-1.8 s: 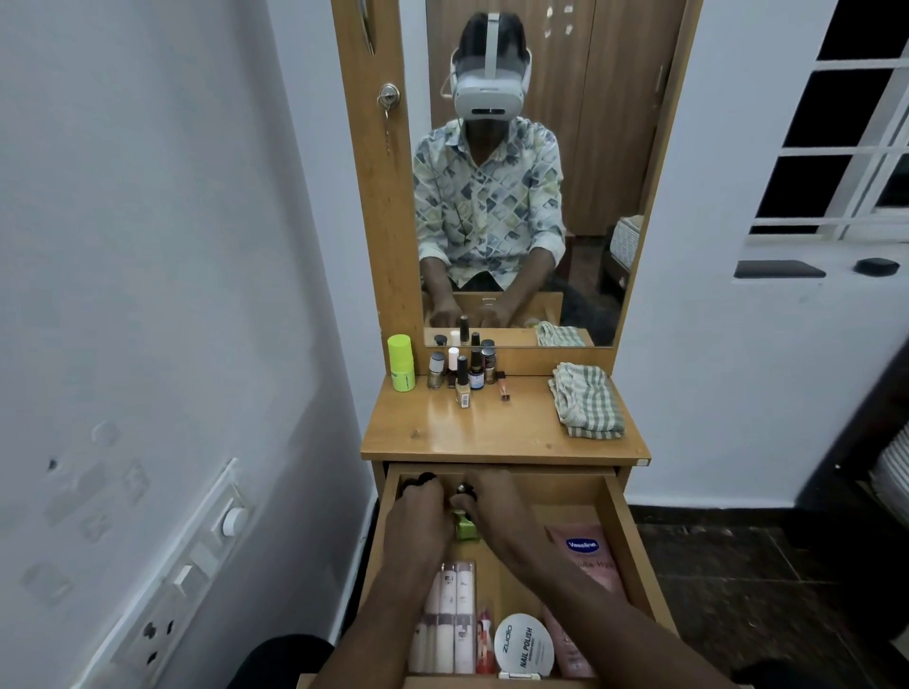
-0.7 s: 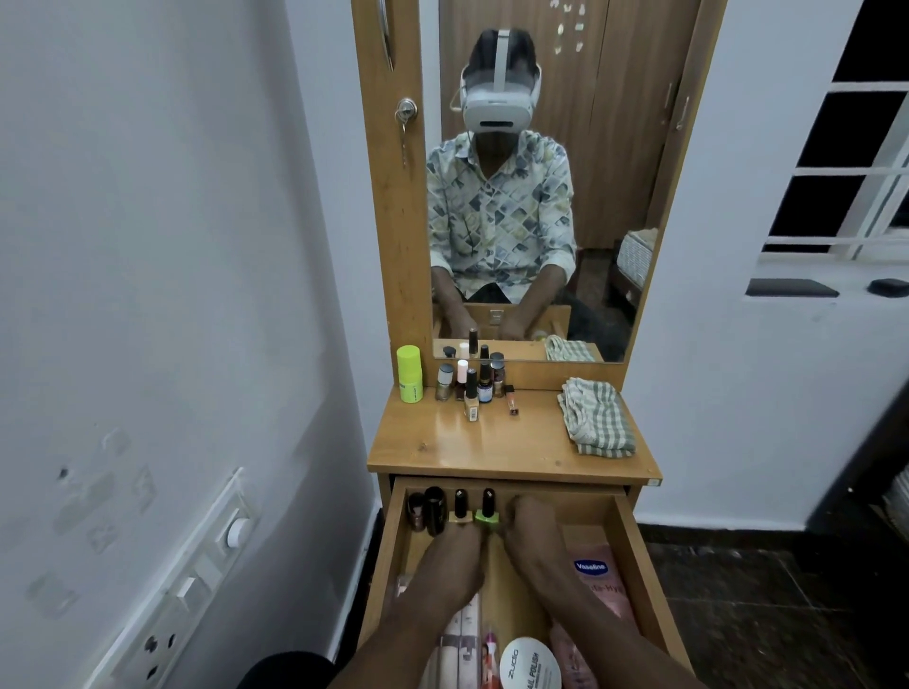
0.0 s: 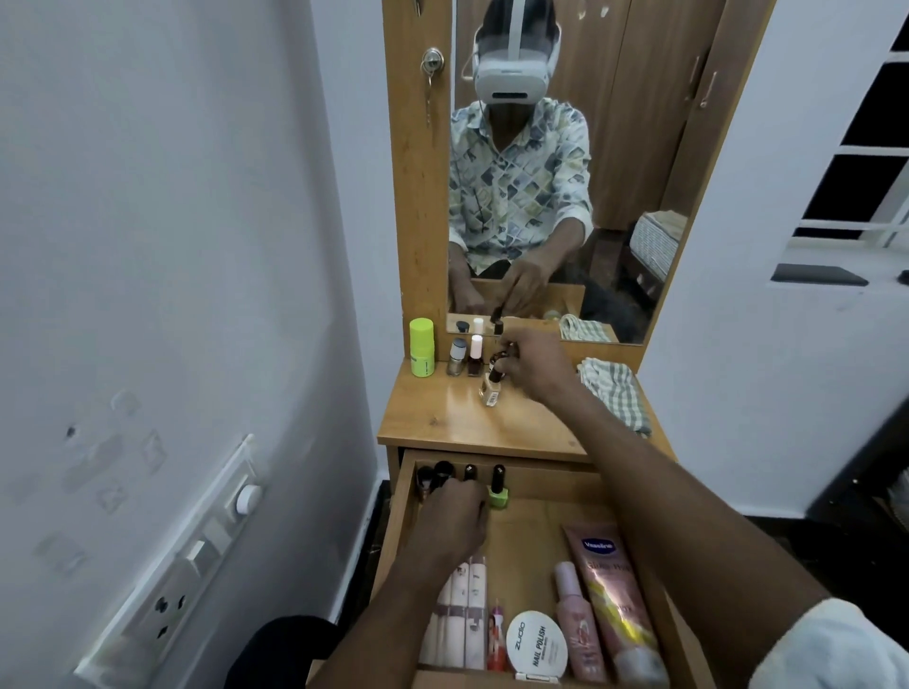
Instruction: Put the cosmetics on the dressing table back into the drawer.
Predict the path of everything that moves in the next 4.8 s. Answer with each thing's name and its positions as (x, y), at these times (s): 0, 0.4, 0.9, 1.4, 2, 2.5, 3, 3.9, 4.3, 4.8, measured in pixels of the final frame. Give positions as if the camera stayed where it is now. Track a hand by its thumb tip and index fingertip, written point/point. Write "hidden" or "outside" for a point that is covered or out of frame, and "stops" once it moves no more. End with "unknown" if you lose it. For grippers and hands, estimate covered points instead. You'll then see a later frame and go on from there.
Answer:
beige nail polish with black cap: (491, 385) (536, 509) (525, 496) (522, 488) stops
black bottle with pale blue label: (500, 363) (500, 363) (500, 363) (500, 363) (500, 363) (500, 363) (514, 358) (544, 495) stops
dark nail polish with gray cap: (514, 356) (514, 356) (514, 356) (514, 356) (514, 356) (519, 353) (523, 352) (575, 498) (569, 491) (563, 493)
left hand: (482, 497)/(480, 510) (465, 494)/(465, 503) (478, 522)/(497, 514) (481, 525)/(504, 513) (488, 509)/(502, 514) (478, 408)/(480, 382) (510, 353)/(517, 333) (532, 501)/(542, 499) (539, 485)/(541, 476) (550, 520)/(558, 508)
right hand: (501, 363)/(503, 361) (543, 477)/(545, 475) (530, 494)/(517, 476) (528, 511)/(534, 516) (512, 460)/(519, 473) (518, 355)/(508, 343) (521, 362)/(514, 349) (578, 508)/(565, 500) (584, 497)/(572, 500) (565, 504)/(564, 506)

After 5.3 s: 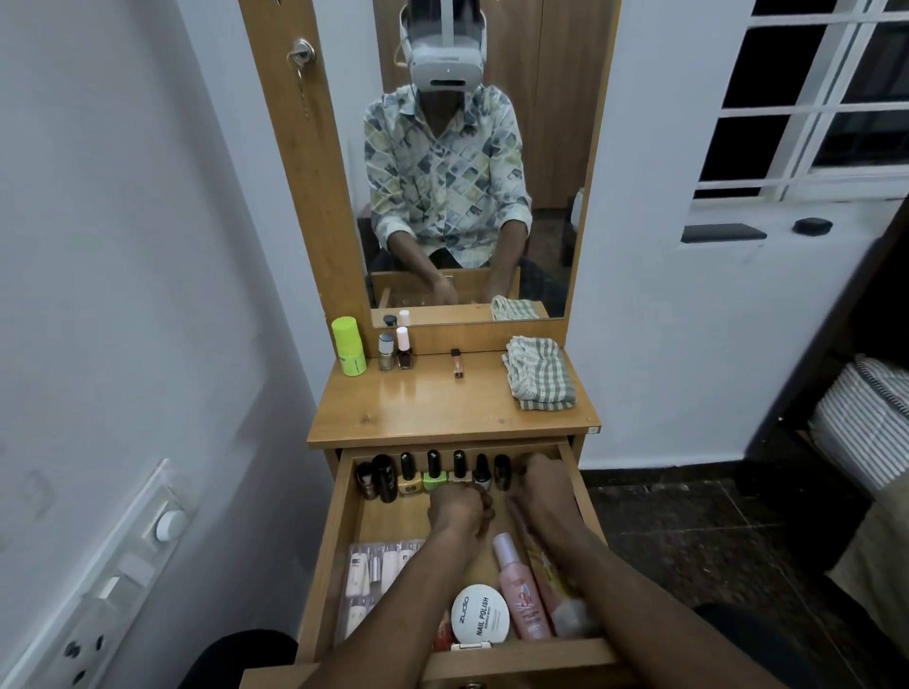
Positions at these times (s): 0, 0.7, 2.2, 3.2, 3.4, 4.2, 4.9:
small lip gloss tube with black cap: (457, 362) (457, 362) (457, 362) (457, 362) (457, 362) (457, 362) (442, 391)
dark nail polish with white cap: (403, 348) (403, 348) (453, 466) (513, 473) stops
glitter nail polish with silver cap: (386, 352) (386, 352) (442, 481) (448, 510) (438, 508) (439, 506) (434, 511)
left hand: (479, 496)/(491, 496) (469, 517)/(477, 517) (459, 482)/(452, 452) (448, 522)/(439, 512) (436, 517)/(432, 509) (436, 520)/(437, 507) (401, 459)/(411, 460)
right hand: (517, 485)/(512, 492) (506, 489)/(506, 507) (461, 467)/(450, 453) (523, 469)/(525, 469) (529, 484)/(524, 486) (473, 388)/(473, 384) (443, 405)/(445, 402)

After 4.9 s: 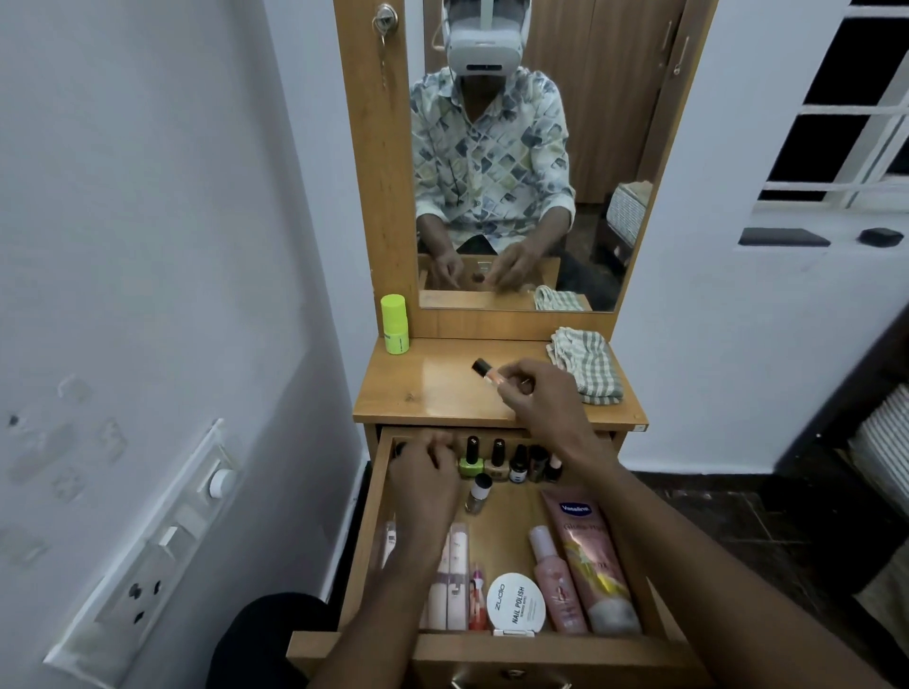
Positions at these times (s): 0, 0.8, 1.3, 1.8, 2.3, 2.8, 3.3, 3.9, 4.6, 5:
small lip gloss tube with black cap: (491, 375) (431, 482) (440, 485) (441, 488) (481, 510) (541, 488) hidden hidden hidden hidden
glitter nail polish with silver cap: (479, 493) (478, 489) (577, 458) (575, 462) stops
left hand: (449, 439)/(458, 441) (436, 480)/(435, 468) (444, 484)/(443, 471) (446, 491)/(445, 476) (476, 496)/(472, 489) (448, 484)/(452, 488) (457, 493)/(456, 494) stops
right hand: (494, 389)/(496, 386) (481, 494)/(484, 491) (581, 470)/(573, 480) (576, 471)/(575, 471) (515, 510)/(513, 490) (547, 485)/(548, 482) (606, 465)/(599, 462) (603, 467)/(588, 465) (594, 470)/(593, 463) (593, 474)/(599, 464)

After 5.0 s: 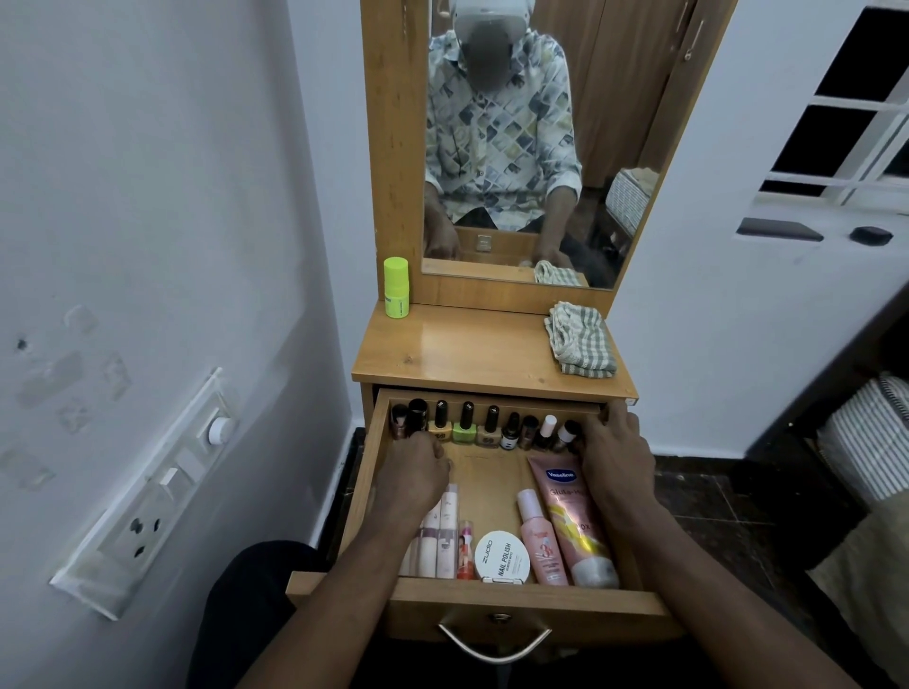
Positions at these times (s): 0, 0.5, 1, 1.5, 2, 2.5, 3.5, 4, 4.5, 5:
lime green bottle: (396, 287) (396, 287) (396, 287) (396, 287) (396, 287) (396, 287) (436, 350) (475, 422) (428, 433) (416, 430)
small lip gloss tube with black cap: hidden (495, 496) (487, 498) (486, 506) (468, 498) (483, 492) stops
left hand: (447, 454)/(444, 456) (446, 455)/(446, 456) (444, 454)/(444, 451) (441, 462)/(448, 452) (430, 459)/(438, 449) (439, 443)/(447, 451) (454, 447)/(452, 460) (469, 448)/(468, 407) (409, 446)/(403, 410) (396, 441)/(383, 401)
right hand: (581, 441)/(587, 433) (510, 483)/(511, 473) (501, 485)/(503, 486) (497, 472)/(490, 472) (476, 490)/(472, 480) (462, 383)/(457, 382) (439, 361)/(433, 325) (459, 435)/(466, 363) (460, 465)/(459, 443) (428, 467)/(410, 457)

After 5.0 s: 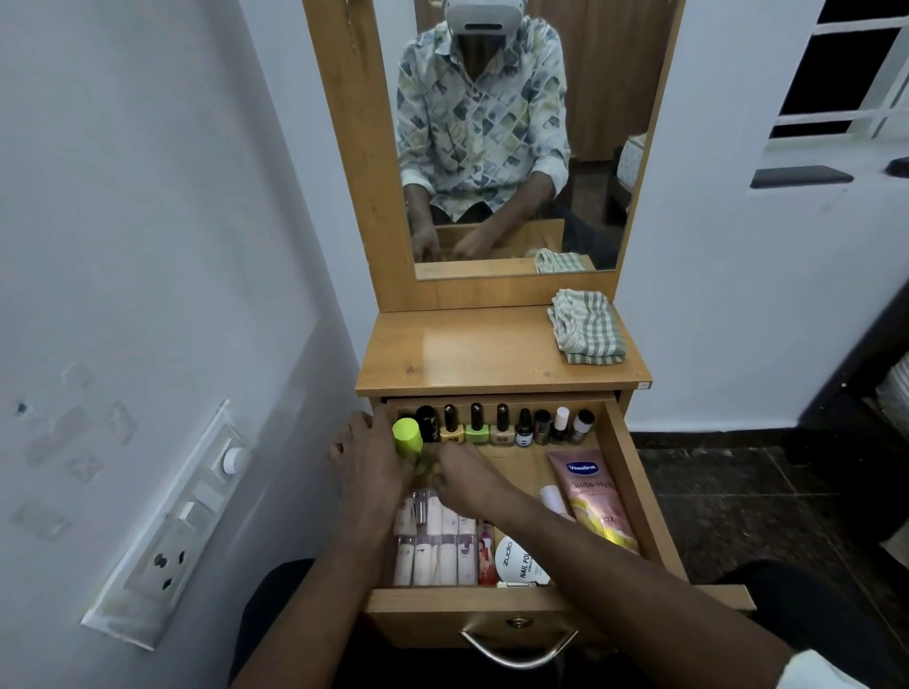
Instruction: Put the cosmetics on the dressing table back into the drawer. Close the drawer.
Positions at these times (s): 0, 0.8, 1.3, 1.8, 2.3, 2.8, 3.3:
wooden drawer: (513, 507) (513, 507) (513, 507) (513, 507) (505, 472) (502, 429) (500, 409)
left hand: (408, 452)/(391, 414) (407, 465)/(412, 460) (463, 583)/(470, 560) (465, 609)/(475, 585) (461, 534)/(455, 503) (459, 416)/(455, 356) (452, 402)/(462, 370)
right hand: (443, 475)/(425, 466) (503, 461)/(494, 438) (583, 537)/(563, 528) (578, 600)/(559, 584) (566, 524)/(554, 497) (538, 411)/(523, 364) (534, 420)/(522, 381)

